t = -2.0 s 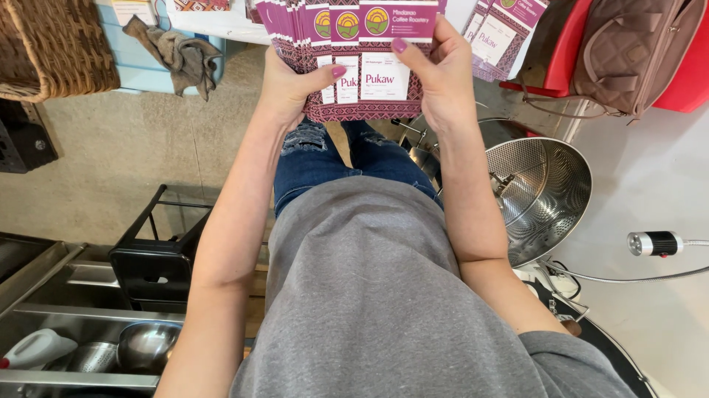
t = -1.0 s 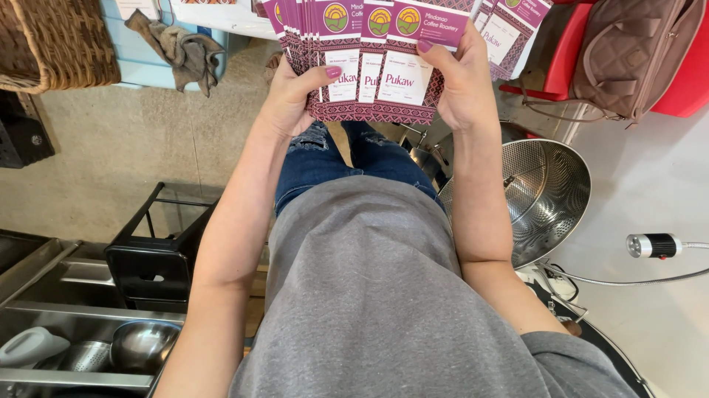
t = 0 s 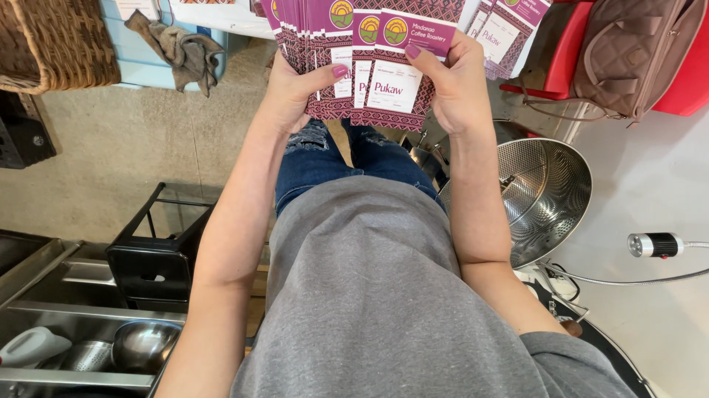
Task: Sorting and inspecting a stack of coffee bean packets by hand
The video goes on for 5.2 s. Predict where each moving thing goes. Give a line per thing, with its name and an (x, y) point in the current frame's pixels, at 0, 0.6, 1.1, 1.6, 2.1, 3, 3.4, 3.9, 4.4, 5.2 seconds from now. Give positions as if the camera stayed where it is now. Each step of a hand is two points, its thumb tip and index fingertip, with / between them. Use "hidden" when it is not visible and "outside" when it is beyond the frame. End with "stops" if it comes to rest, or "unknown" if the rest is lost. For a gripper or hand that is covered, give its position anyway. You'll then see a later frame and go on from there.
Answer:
small bunch of purple coffee packets: (403, 64) (404, 64) (403, 66) (404, 66) (420, 71) (415, 70) (411, 71) (419, 72) (427, 71) (426, 73)
left hand: (347, 72)/(338, 37) (341, 65)/(335, 35) (336, 66)/(333, 32) (339, 68)/(330, 36) (339, 70)/(331, 38) (341, 72)/(330, 39) (345, 74)/(334, 42) (337, 71)/(327, 36) (329, 66)/(318, 33) (327, 65)/(320, 34)
right hand: (406, 51)/(411, 33) (406, 49)/(408, 34) (407, 50)/(409, 35) (407, 51)/(408, 36) (418, 59)/(439, 38) (410, 59)/(426, 44) (402, 56)/(410, 43) (411, 52)/(418, 38) (428, 58)/(438, 34) (423, 62)/(430, 38)

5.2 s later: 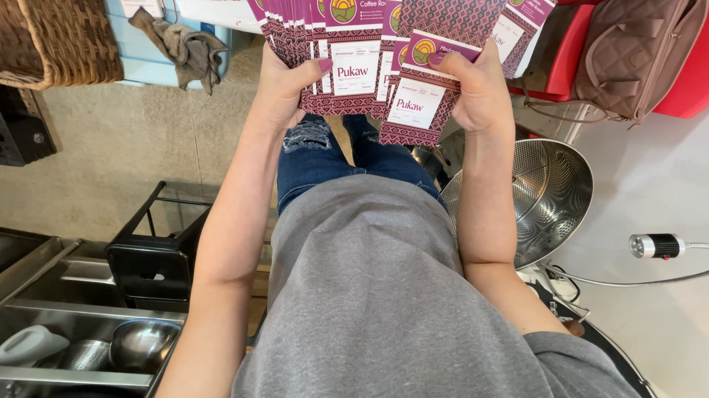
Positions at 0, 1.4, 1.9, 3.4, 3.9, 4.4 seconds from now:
right hand: (429, 60)/(435, 35) (422, 59)/(432, 37) (420, 55)/(438, 35) (428, 50)/(441, 29) (429, 59)/(437, 32) (414, 56)/(425, 34)

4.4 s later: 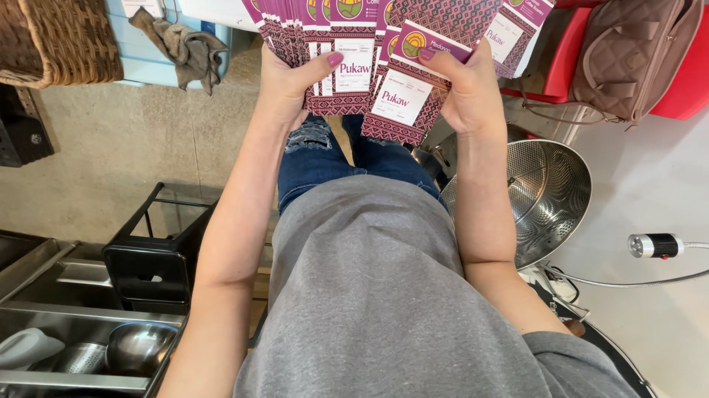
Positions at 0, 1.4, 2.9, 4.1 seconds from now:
small bunch of purple coffee packets: (423, 70) (424, 72) (412, 68) (439, 66)
left hand: (342, 58)/(325, 27) (349, 64)/(336, 32) (349, 68)/(333, 32) (326, 54)/(309, 24)
right hand: (417, 54)/(428, 32) (421, 56)/(437, 36) (410, 57)/(418, 32) (442, 51)/(449, 30)

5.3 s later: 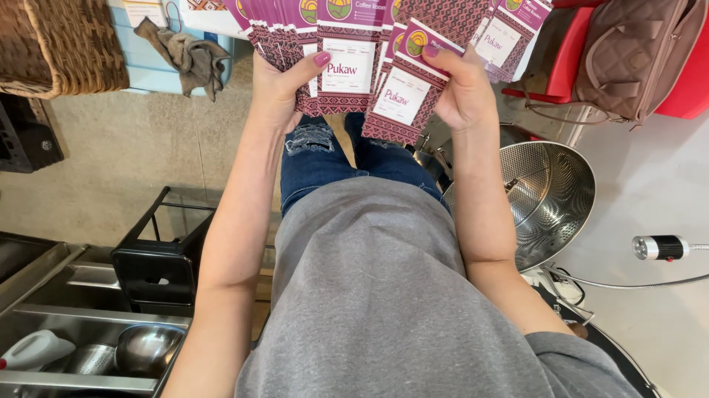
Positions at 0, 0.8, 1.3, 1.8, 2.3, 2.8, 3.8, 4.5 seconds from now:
small bunch of purple coffee packets: (421, 69) (415, 68) (413, 71) (422, 70) (413, 72) (421, 72) (401, 61) (427, 55)
left hand: (329, 59)/(314, 31) (326, 61)/(315, 30) (326, 62)/(311, 35) (311, 59)/(290, 32) (325, 66)/(305, 35) (326, 65)/(306, 33) (341, 83)/(322, 31) (334, 62)/(315, 24)
right hand: (416, 56)/(423, 36) (415, 53)/(422, 34) (412, 57)/(423, 37) (426, 53)/(435, 32) (410, 61)/(420, 43) (424, 55)/(430, 37) (409, 45)/(415, 29) (433, 40)/(423, 33)

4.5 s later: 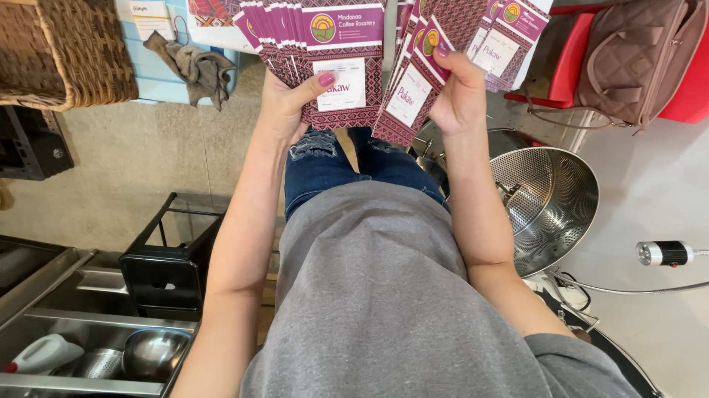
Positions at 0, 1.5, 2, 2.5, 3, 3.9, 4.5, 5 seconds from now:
large stack of purple coffee packets: (325, 62) (310, 64) (310, 64) (318, 62) (324, 57) (309, 59) (314, 58) (333, 63)
small bunch of purple coffee packets: (424, 70) (401, 75) (399, 74) (407, 71) (424, 66) (420, 46) (419, 48) (429, 22)
left hand: (334, 79)/(316, 43) (341, 79)/(321, 46) (341, 78)/(323, 50) (345, 74)/(328, 47) (343, 75)/(329, 46) (320, 70)/(301, 44) (323, 70)/(306, 42) (336, 75)/(322, 43)
right hand: (429, 56)/(420, 49) (396, 64)/(412, 47) (395, 60)/(411, 54) (400, 57)/(416, 49) (418, 51)/(420, 43) (424, 32)/outside (424, 25)/outside (378, 54)/(385, 56)

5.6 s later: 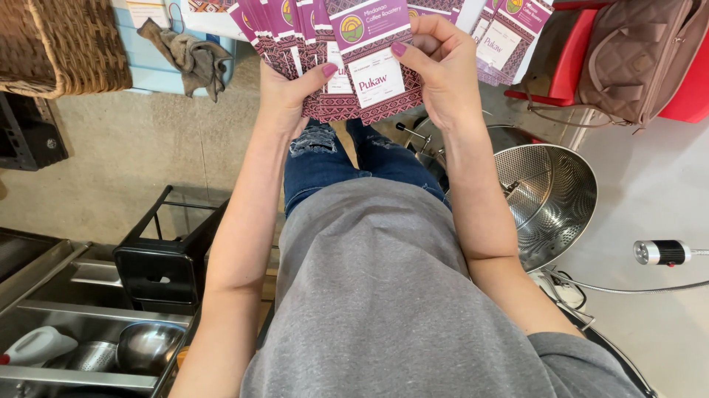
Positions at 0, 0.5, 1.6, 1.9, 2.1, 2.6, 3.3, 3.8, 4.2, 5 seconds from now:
large stack of purple coffee packets: (305, 53) (310, 53) (313, 50) (317, 50) (317, 52) (320, 53) (311, 54) (321, 54) stops
small bunch of purple coffee packets: (377, 57) (388, 55) (409, 52) (421, 55) (416, 58) (415, 58) (419, 55) (423, 59) (415, 62) (414, 63)
left hand: (337, 70)/(316, 38) (338, 64)/(323, 32) (341, 58)/(327, 30) (332, 56)/(316, 28) (333, 57)/(316, 25) (338, 62)/(323, 32) (339, 68)/(320, 31) stops
right hand: (393, 47)/(398, 30) (406, 40)/(416, 35) (409, 39)/(412, 18) (418, 44)/(428, 19) (412, 47)/(418, 24) (412, 45)/(420, 22) (422, 42)/(429, 20) (425, 45)/(425, 24) (412, 52)/(416, 23) (412, 53)/(422, 27)

